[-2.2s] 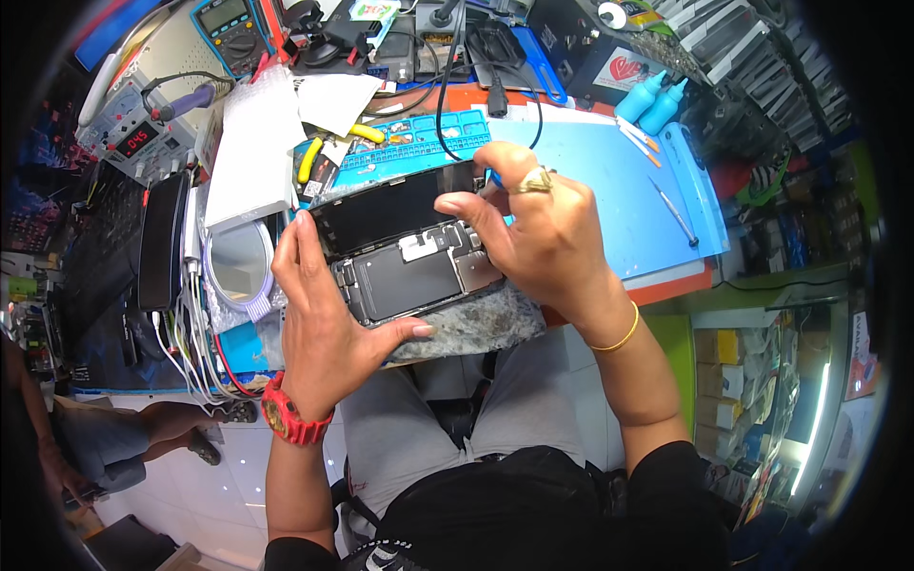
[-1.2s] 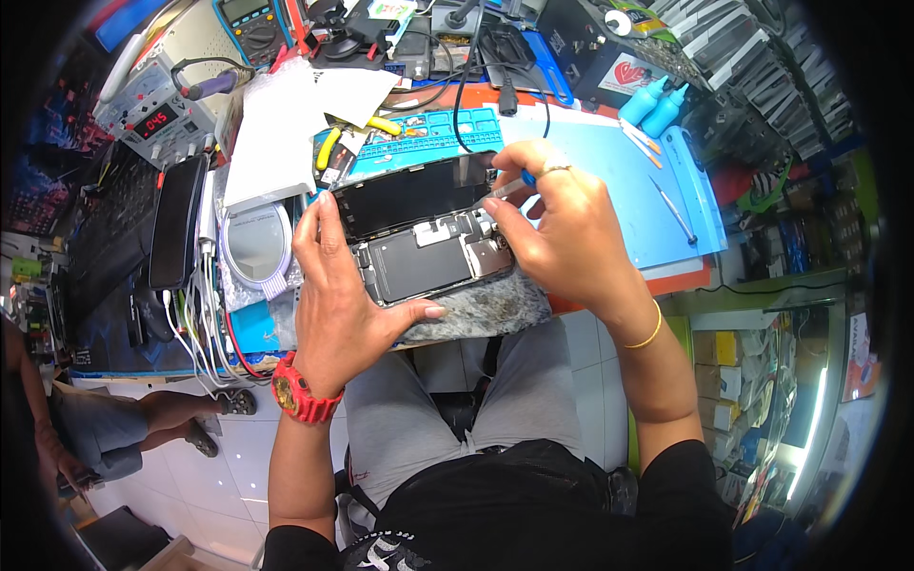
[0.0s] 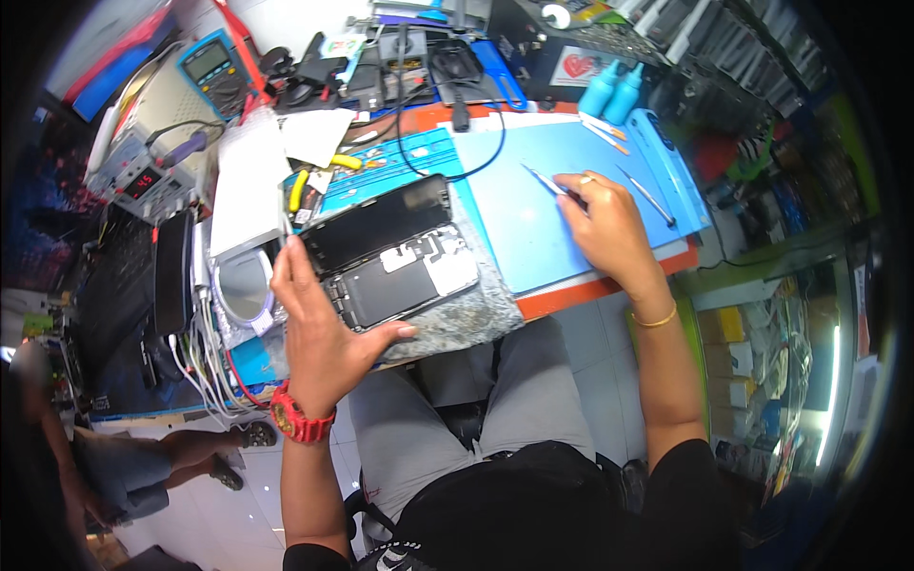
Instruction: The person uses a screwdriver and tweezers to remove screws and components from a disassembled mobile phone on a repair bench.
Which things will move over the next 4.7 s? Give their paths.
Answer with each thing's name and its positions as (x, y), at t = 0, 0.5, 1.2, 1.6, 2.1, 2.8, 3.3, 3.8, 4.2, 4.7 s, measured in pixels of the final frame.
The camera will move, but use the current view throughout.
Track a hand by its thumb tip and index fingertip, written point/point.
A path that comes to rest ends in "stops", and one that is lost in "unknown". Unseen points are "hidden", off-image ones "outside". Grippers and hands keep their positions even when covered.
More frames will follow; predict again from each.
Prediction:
blue-capped precision screwdriver: (554, 188) (551, 192) (550, 188) (567, 192) (587, 231) (627, 193) (583, 247) (583, 247) (583, 247) hidden
pink-capped precision screwdriver: hidden hidden hidden hidden hidden hidden hidden hidden (143, 347) (575, 124)
left hand: (407, 326)/(288, 236) (404, 328)/(286, 238) (404, 328)/(285, 238) (404, 326)/(286, 235) (398, 326)/(280, 238) (424, 325)/(307, 233) (413, 283)/(322, 220) (425, 316)/(311, 228) (414, 313)/(297, 229) (412, 316)/(301, 231)
right hand: (564, 199)/(558, 184) (565, 204)/(558, 190) (567, 202)/(526, 165) (588, 209)/(575, 185) (602, 242)/(598, 228) (641, 191)/(644, 176) (277, 352)/(250, 346) (191, 383)/(197, 378) (168, 404)/(169, 393) (563, 146)/(577, 133)

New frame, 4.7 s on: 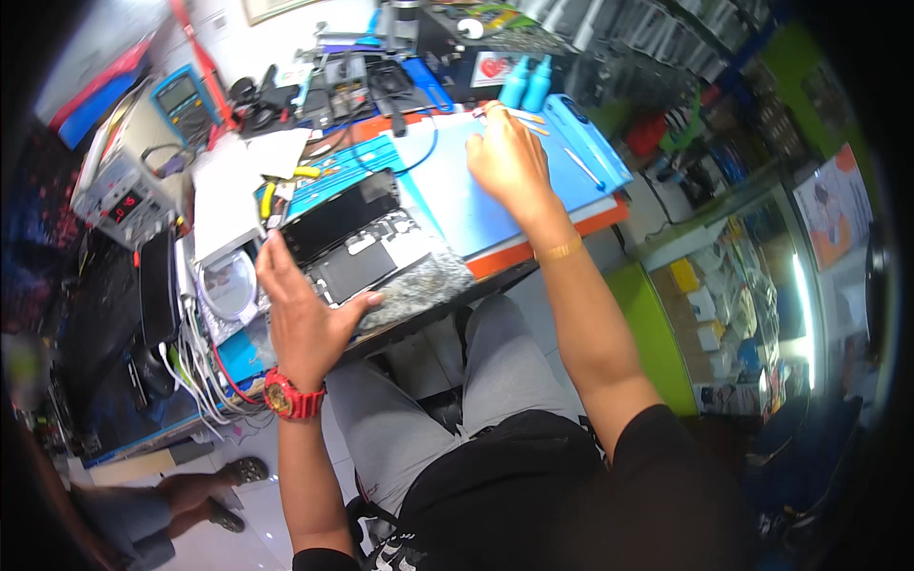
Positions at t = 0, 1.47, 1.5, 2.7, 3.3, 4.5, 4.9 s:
pink-capped precision screwdriver: (483, 113) (557, 156) (557, 156) (526, 126) (536, 116) (413, 201) (415, 201)
right hand: (474, 132)/(486, 121) (570, 158)/(563, 146) (570, 159)/(563, 146) (527, 131)/(529, 123) (531, 118)/(533, 114) (412, 199)/(407, 157) (413, 199)/(408, 163)

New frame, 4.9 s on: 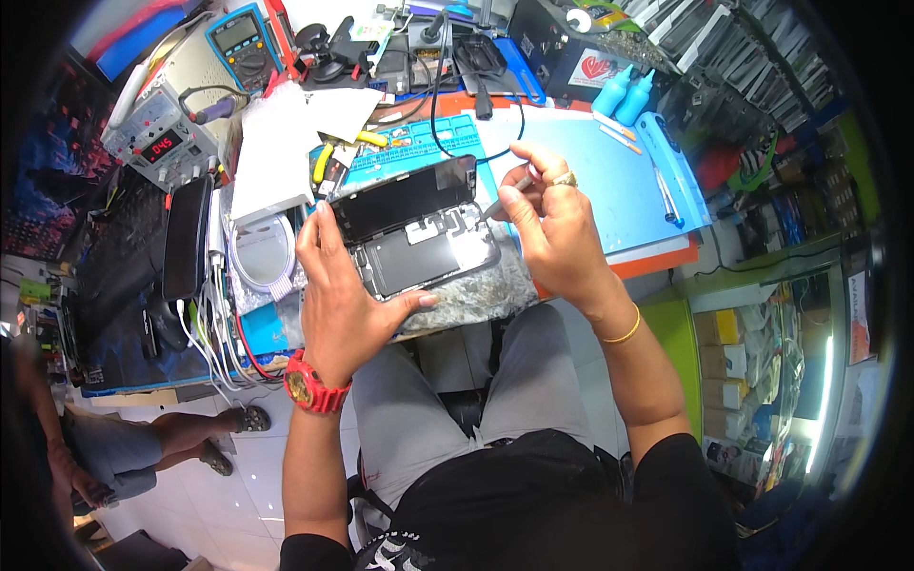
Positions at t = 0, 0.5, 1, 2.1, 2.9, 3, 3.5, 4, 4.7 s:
pink-capped precision screwdriver: (506, 198) (501, 191) (496, 185) (579, 174) (590, 189) (594, 189) (608, 175) (501, 168) (482, 167)
right hand: (503, 195)/(506, 153) (457, 207)/(471, 196) (474, 198)/(490, 162) (588, 183)/(601, 188) (611, 205)/(569, 161) (616, 206)/(593, 170) (603, 167)/(619, 131) (484, 175)/(497, 126) (469, 178)/(476, 146)

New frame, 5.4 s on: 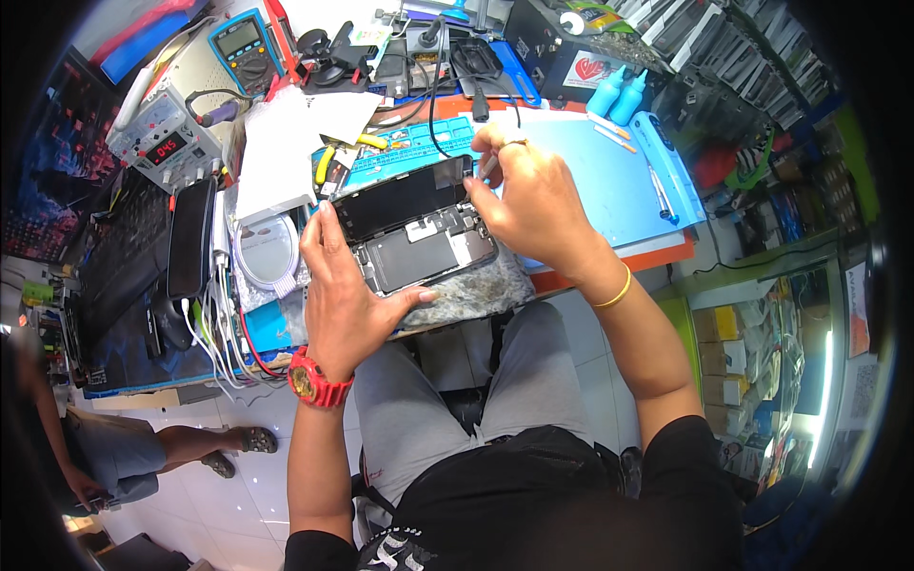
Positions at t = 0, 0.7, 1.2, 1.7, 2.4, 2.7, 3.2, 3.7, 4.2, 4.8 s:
blue-capped precision screwdriver: (664, 196) (664, 196) (664, 196) (664, 196) (664, 196) (664, 196) (664, 196) (664, 196) (664, 196) (673, 212)
pink-capped precision screwdriver: (488, 167) (602, 179) (608, 169) (583, 168) (595, 175) (604, 198) (481, 204) (655, 166) (639, 191) (639, 191)
right hand: (471, 183)/(479, 146) (576, 178)/(594, 177) (600, 176)/(613, 188) (587, 188)/(576, 161) (617, 191)/(597, 163) (622, 193)/(624, 167) (515, 201)/(536, 147) (634, 179)/(647, 153) (675, 226)/(674, 213) (673, 231)/(679, 231)

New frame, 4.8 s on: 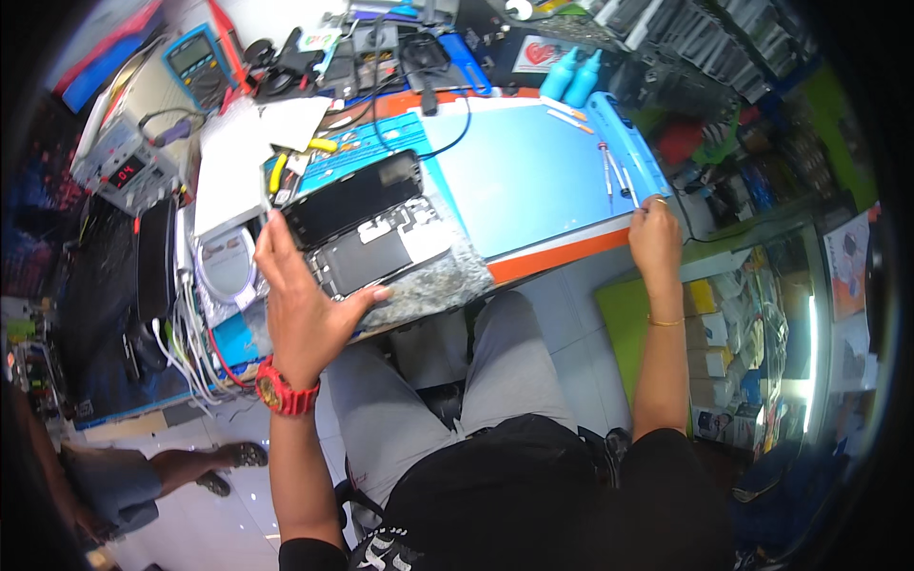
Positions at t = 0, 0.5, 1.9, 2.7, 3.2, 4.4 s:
blue-capped precision screwdriver: (631, 190) (618, 181) (405, 179) (620, 162) (597, 147) (551, 166)
black-capped precision screwdriver: (617, 173) (617, 173) (617, 173) (594, 162) (598, 155) (506, 97)
pink-capped precision screwdriver: (607, 173) (607, 173) (607, 173) (609, 151) (593, 144) (510, 105)
right hand: (638, 210)/(644, 209) (643, 197)/(643, 198) (408, 194)/(413, 145) (608, 164)/(617, 172) (603, 161)/(607, 158) (562, 170)/(558, 164)

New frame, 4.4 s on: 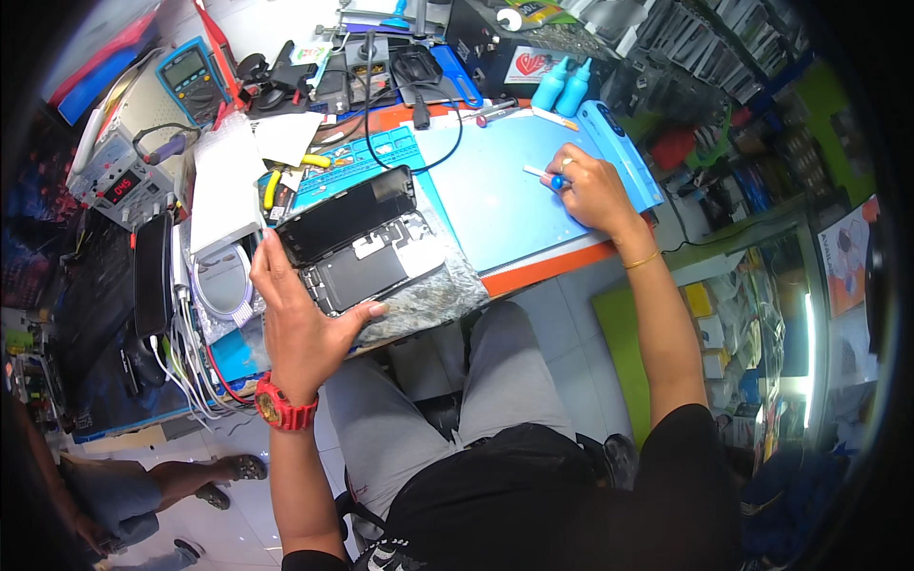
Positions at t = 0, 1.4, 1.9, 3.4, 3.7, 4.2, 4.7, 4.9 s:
blue-capped precision screwdriver: (544, 177) (562, 126) (580, 133) (398, 203) (397, 205) (396, 200) (394, 201) (381, 208)
right hand: (555, 180)/(552, 174) (577, 128)/(566, 119) (582, 133)/(576, 113) (395, 205)/(392, 164) (395, 205)/(393, 163) (382, 207)/(388, 176) (379, 214)/(384, 192) (371, 221)/(373, 193)

